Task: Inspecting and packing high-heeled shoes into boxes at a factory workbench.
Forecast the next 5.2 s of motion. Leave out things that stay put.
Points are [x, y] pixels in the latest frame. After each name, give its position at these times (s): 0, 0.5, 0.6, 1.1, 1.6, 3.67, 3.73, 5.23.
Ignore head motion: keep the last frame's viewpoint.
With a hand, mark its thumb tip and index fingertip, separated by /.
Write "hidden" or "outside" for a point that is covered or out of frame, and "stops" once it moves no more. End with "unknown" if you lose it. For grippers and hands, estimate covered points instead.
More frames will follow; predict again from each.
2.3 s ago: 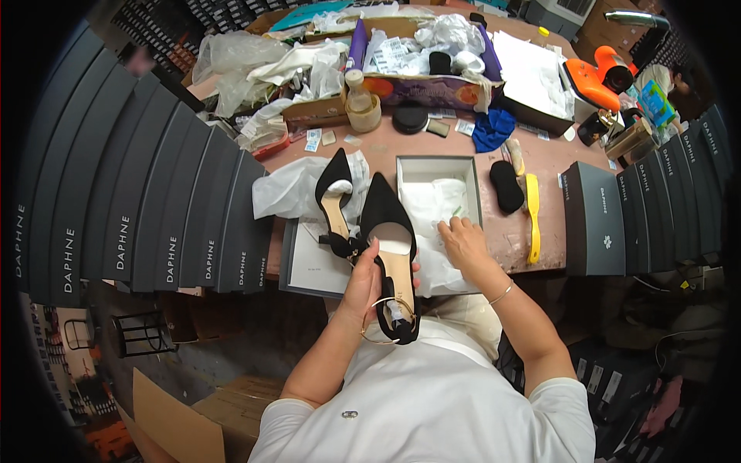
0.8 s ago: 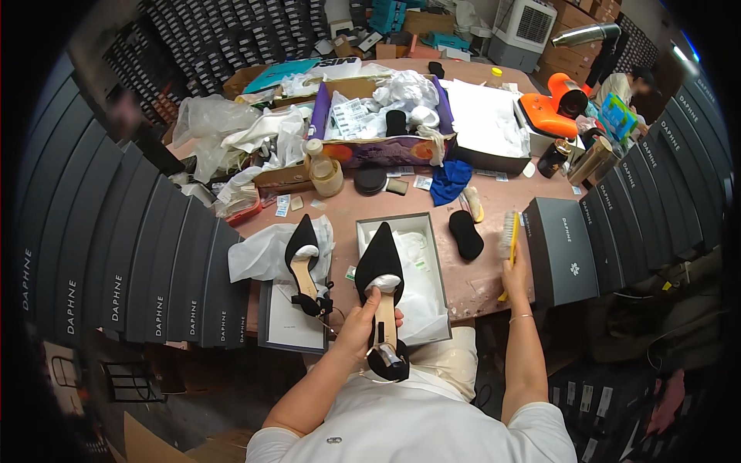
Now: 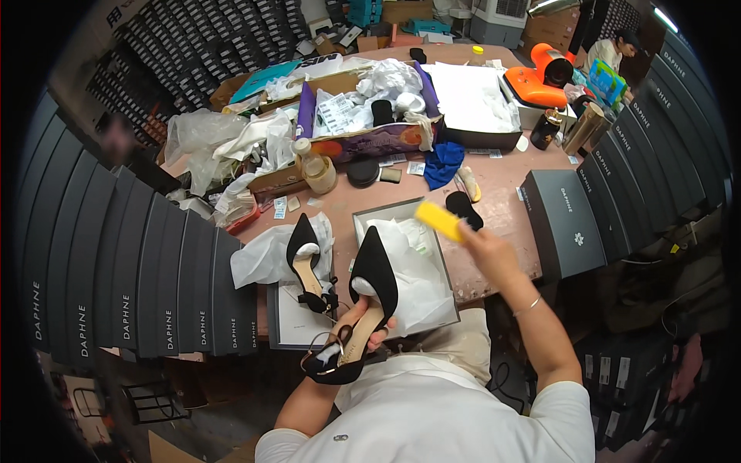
black high-heeled shoe: [364, 310] [372, 288] [379, 280] [401, 268] [384, 276] [346, 330] [355, 331] [480, 295]
black high-heeled shoe: [308, 264] [308, 264] [308, 264] [306, 262] [329, 292] [304, 282] stops
yellow brush: [448, 225] [515, 243] stops
white translucent shoe bag: [415, 275] [415, 275] [415, 275] [415, 275] [415, 275] [415, 275] [415, 275] [380, 172]
left hand: [362, 295]/[389, 325] [368, 272]/[395, 274] [370, 271]/[394, 264] [303, 287]/[314, 272] [344, 304]/[350, 294] [307, 311]/[323, 279] [316, 310]/[335, 276] [384, 222]/[374, 227]
right hand: [469, 246]/[465, 226] [415, 289]/[391, 262] [402, 295]/[370, 285] [410, 285]/[405, 272] [393, 277]/[384, 280] [388, 322]/[384, 313] [384, 335]/[383, 317] [532, 328]/[463, 311]

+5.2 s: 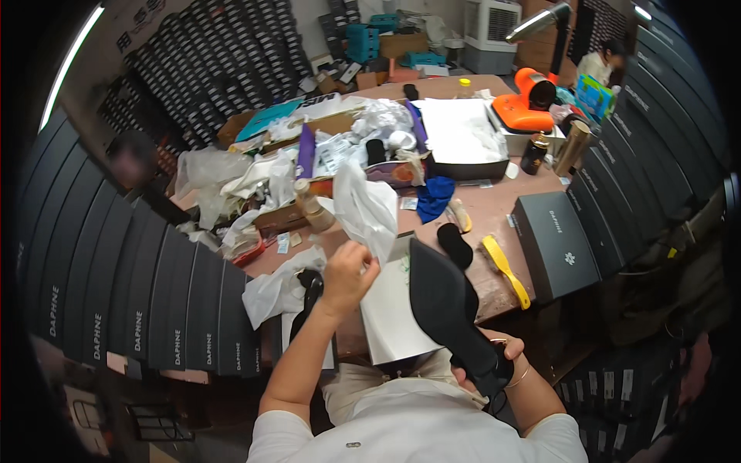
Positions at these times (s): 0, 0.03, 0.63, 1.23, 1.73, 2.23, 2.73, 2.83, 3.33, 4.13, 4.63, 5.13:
black high-heeled shoe: [455, 318] [442, 324] [382, 339] [414, 291] [455, 306] [484, 302] [467, 273] stops
black high-heeled shoe: [308, 301] [308, 301] [308, 301] [308, 301] [308, 301] [308, 301] [312, 303] [335, 320] [373, 315] [337, 317] [337, 337] [344, 328]
white translucent shoe bag: [366, 211] [363, 222] [340, 268] [404, 280] [447, 297] [483, 304] [466, 270] stops
white translucent shoe bag: [276, 289] [276, 289] [276, 289] [276, 289] [276, 289] [276, 289] [276, 289] [276, 289] [276, 289] [304, 295] [289, 304] [320, 293]
left hand: [371, 256]/[362, 261] [369, 268]/[361, 272] [345, 305]/[352, 287] [396, 348]/[411, 331] [442, 392]/[465, 381] [363, 329]/[338, 300] [324, 337]/[316, 324] [337, 351]/[332, 334] [382, 337]/[386, 312] [285, 297]/[286, 294] [328, 321]/[329, 312] [316, 319]/[314, 312]
right hand: [512, 347]/[445, 334] [500, 350]/[431, 336] [420, 354]/[385, 336] [411, 309]/[407, 286] [461, 324]/[456, 299] [491, 293]/[492, 275] [458, 338]/[455, 307] [415, 310]/[417, 262] [425, 373]/[394, 320] [369, 319]/[344, 308] [384, 320]/[350, 326] [379, 319]/[360, 320]

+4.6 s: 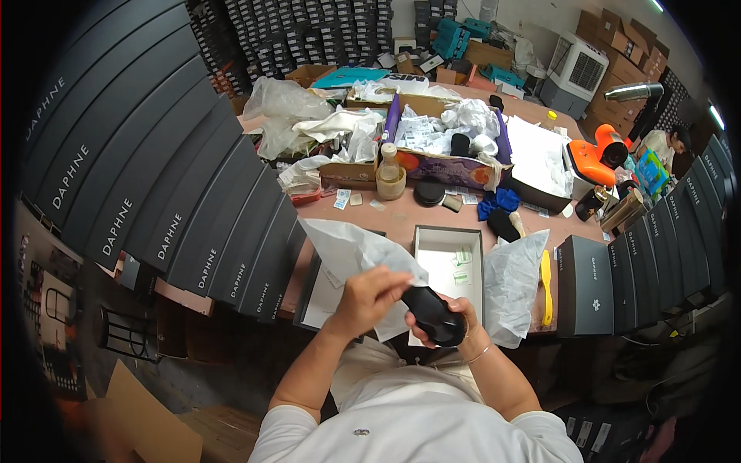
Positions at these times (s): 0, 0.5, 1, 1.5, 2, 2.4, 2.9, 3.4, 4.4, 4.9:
black high-heeled shoe: [512, 287] [512, 287] [512, 287] [512, 287] [512, 287] [512, 287] [512, 287] [512, 287] [512, 287] [488, 275]
black high-heeled shoe: [419, 303] [420, 298] [422, 337] [415, 315] [391, 284] [408, 296] [372, 289] [486, 306] [407, 300] [427, 305]
white translucent shoe bag: [512, 285] [512, 285] [512, 285] [512, 285] [512, 285] [512, 285] [512, 285] [512, 285] [512, 285] [490, 272]
white translucent shoe bag: [361, 257] [389, 256] [379, 294] [382, 277] [386, 271] [406, 290] [364, 280] [485, 305] [408, 297] [428, 308]
left hand: [403, 285]/[409, 277] [381, 281]/[384, 273] [362, 267]/[360, 263] [393, 309]/[399, 299] [412, 362]/[420, 350] [409, 370]/[415, 365] [346, 306]/[356, 296] [430, 337]/[436, 317] [430, 328]/[419, 316] [455, 251]/[467, 269]
right hand: [451, 301]/[410, 298] [442, 300]/[414, 296] [445, 366]/[413, 330] [430, 313]/[402, 307] [385, 294]/[380, 274] [393, 292]/[388, 272] [364, 310]/[357, 281] [482, 316]/[467, 303] [505, 347]/[533, 313] [530, 253]/[523, 238]

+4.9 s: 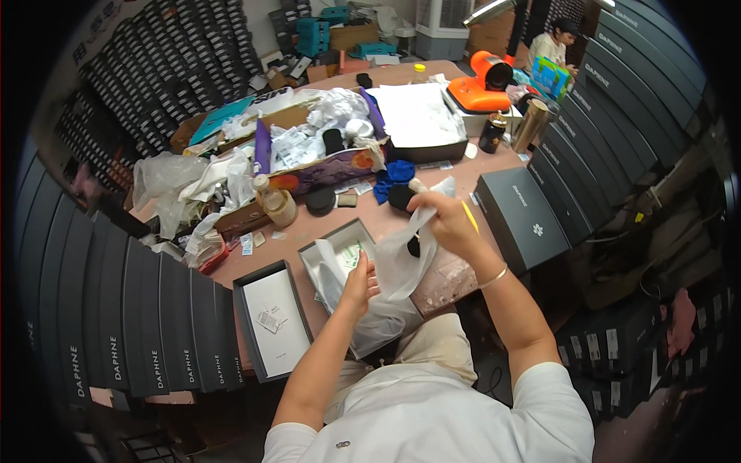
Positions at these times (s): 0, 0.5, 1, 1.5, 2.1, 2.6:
black high-heeled shoe: [402, 260] [421, 268] [350, 275] [350, 275] [350, 275] hidden
white translucent shoe bag: [402, 257] [417, 267] [345, 272] [345, 272] [345, 272] hidden
gray shoebox with white interior: [357, 286] [357, 286] [357, 286] [357, 286] [357, 286] [333, 299]
gray DAPHNE shoebox lid: [273, 321] [273, 321] [273, 321] [273, 321] [270, 319] [378, 280]
small white paper tags: [272, 319] [272, 319] [266, 299] [260, 276] [368, 278] hidden
left hand: [361, 251]/[384, 259] [382, 272]/[365, 239] [298, 316]/[279, 302] [275, 297]/[269, 280] [306, 332]/[296, 330] [340, 317]/[320, 300]
right hand: [430, 223]/[414, 212] [477, 302]/[458, 255] [383, 298]/[380, 266] [365, 292]/[354, 269] [341, 310]/[331, 283] [401, 268]/[400, 262]

